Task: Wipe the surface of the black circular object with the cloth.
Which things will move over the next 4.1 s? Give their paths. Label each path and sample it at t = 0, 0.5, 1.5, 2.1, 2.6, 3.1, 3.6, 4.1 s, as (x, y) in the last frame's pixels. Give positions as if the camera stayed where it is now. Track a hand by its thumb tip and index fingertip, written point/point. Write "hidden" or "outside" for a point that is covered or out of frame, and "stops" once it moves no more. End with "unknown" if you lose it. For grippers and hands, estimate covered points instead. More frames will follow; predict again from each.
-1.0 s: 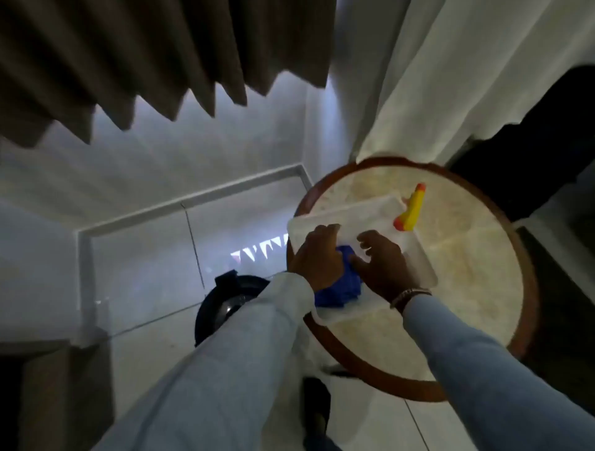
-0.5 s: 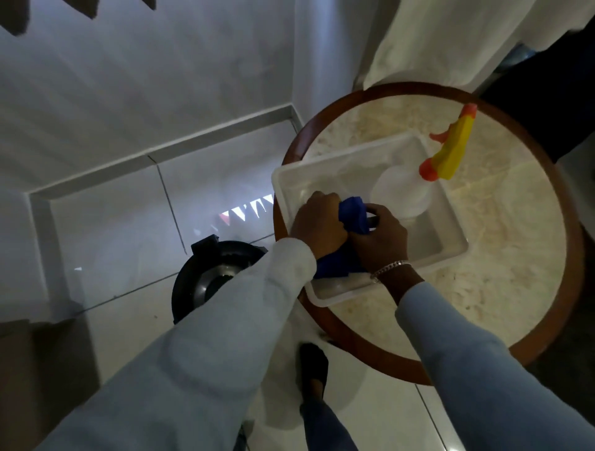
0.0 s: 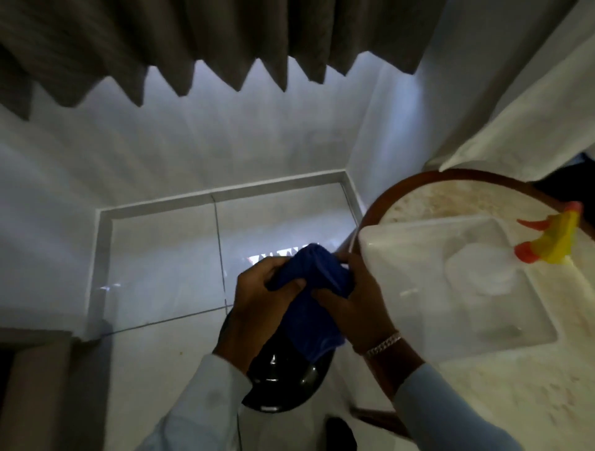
blue cloth: (313, 293) (285, 338) (281, 333) (265, 325) (264, 326) (257, 326) (254, 350) (296, 336)
left hand: (301, 280)/(302, 261) (264, 389)/(241, 328) (255, 384)/(241, 323) (255, 383)/(241, 323) (256, 383)/(241, 322) (254, 385)/(239, 321) (254, 381)/(235, 322) (251, 367)/(239, 317)
right hand: (313, 290)/(326, 262) (290, 330)/(302, 308) (270, 345)/(281, 318) (253, 341)/(260, 315) (253, 345)/(257, 318) (243, 341)/(250, 317) (242, 373)/(243, 346) (286, 346)/(295, 322)

